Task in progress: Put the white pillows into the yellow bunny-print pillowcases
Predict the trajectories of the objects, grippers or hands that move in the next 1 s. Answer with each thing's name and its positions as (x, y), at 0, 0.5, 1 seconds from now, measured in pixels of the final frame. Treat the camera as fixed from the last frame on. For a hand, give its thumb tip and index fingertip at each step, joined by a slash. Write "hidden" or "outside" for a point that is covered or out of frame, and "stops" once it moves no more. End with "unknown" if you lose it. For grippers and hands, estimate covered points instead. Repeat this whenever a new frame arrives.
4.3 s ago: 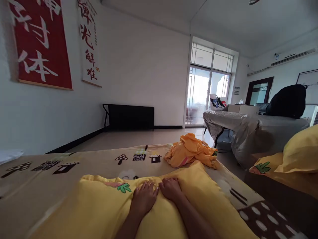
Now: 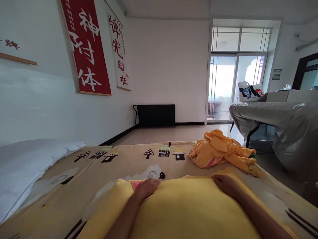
pillow in yellow carrot-print pillowcase: (184, 209) (179, 205) (185, 217)
left hand: (157, 182)/(158, 184) (130, 193)/(135, 184) (156, 209)/(161, 192)
right hand: (214, 177)/(211, 181) (228, 178)/(223, 176) (225, 215)/(215, 196)

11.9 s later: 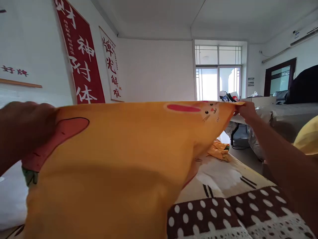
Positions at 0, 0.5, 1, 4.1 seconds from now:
yellow bunny-print pillowcase: (119, 163) (128, 171) (141, 184) (193, 189)

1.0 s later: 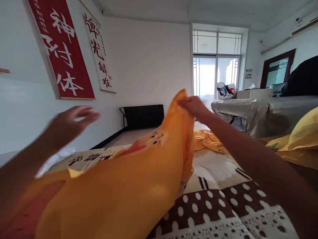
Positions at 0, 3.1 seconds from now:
yellow bunny-print pillowcase: (129, 186) (189, 188)
right hand: (178, 103)/(181, 107) (168, 156)/(164, 163)

